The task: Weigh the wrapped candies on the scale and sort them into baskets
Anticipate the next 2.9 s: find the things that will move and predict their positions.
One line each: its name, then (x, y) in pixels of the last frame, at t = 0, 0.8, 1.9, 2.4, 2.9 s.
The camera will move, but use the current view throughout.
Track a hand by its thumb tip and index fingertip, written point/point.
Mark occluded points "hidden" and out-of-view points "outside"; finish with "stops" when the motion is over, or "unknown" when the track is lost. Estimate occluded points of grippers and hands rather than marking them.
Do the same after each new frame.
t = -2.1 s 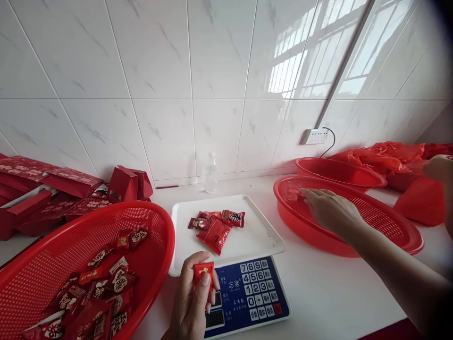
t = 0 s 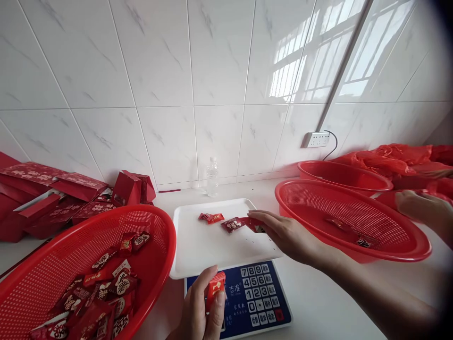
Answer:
orange-red candy with gold print: (216, 286) (215, 285) hidden hidden (226, 294)
large red candy packet: (255, 225) (340, 225) (340, 225) (340, 225) hidden
maroon patterned candy: (232, 225) (227, 228) (300, 207) stops
slim orange-red candy: (212, 218) (212, 218) (204, 219) (236, 219) (306, 213)
right hand: (263, 224)/(248, 217) (236, 237)/(223, 227) (213, 225)/(200, 218) (239, 215)/(234, 217) (305, 208)/(297, 201)

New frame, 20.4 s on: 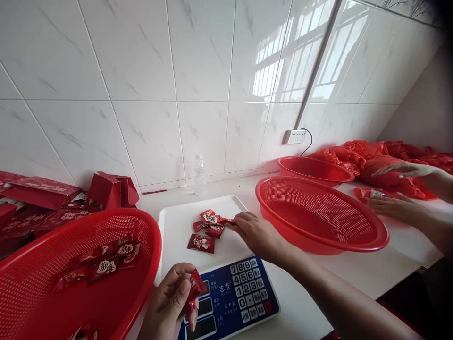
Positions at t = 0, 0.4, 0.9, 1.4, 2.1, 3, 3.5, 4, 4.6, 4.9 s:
shiny red wrapped candy: (196, 286) (192, 282) (193, 286) (196, 292) (200, 298) (204, 304) (206, 304) (207, 304) (206, 303) (208, 309)
red candy with white label: (226, 222) (247, 223) (295, 226) stops
slim orange candy: (229, 223) (229, 223) (234, 213) hidden hidden hidden hidden hidden hidden hidden
small orange candy: hidden hidden hidden hidden (205, 214) (205, 214) (224, 207) hidden hidden hidden
small dark red candy: (199, 227) (199, 227) (199, 227) (199, 227) (199, 227) (199, 227) (199, 227) (199, 227) (252, 198) (264, 203)
left hand: (191, 275)/(195, 273) (187, 275)/(195, 272) (187, 281)/(196, 279) (186, 289)/(199, 287) (191, 296)/(204, 295) (196, 300)/(208, 295) unknown
right hand: (234, 225)/(232, 227) (278, 200)/(276, 201) (244, 213)/(234, 213) (223, 225)/(214, 214) (269, 201)/(264, 194) (244, 212)/(235, 203) (235, 208)/(222, 208) (218, 221)/(213, 213) (255, 201)/(249, 203) (246, 217)/(240, 208)

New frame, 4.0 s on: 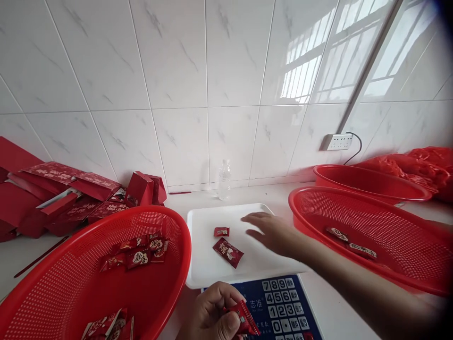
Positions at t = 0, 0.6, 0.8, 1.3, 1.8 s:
shiny red wrapped candy: (245, 318) (244, 317) (247, 324) (247, 324) (245, 307)
small dark red candy: (222, 231) (289, 208) (307, 216) (370, 242) hidden
right hand: (248, 229)/(241, 220) (291, 212)/(283, 214) (279, 229)/(271, 217) (240, 257)/(225, 260) (305, 241)/(295, 229)

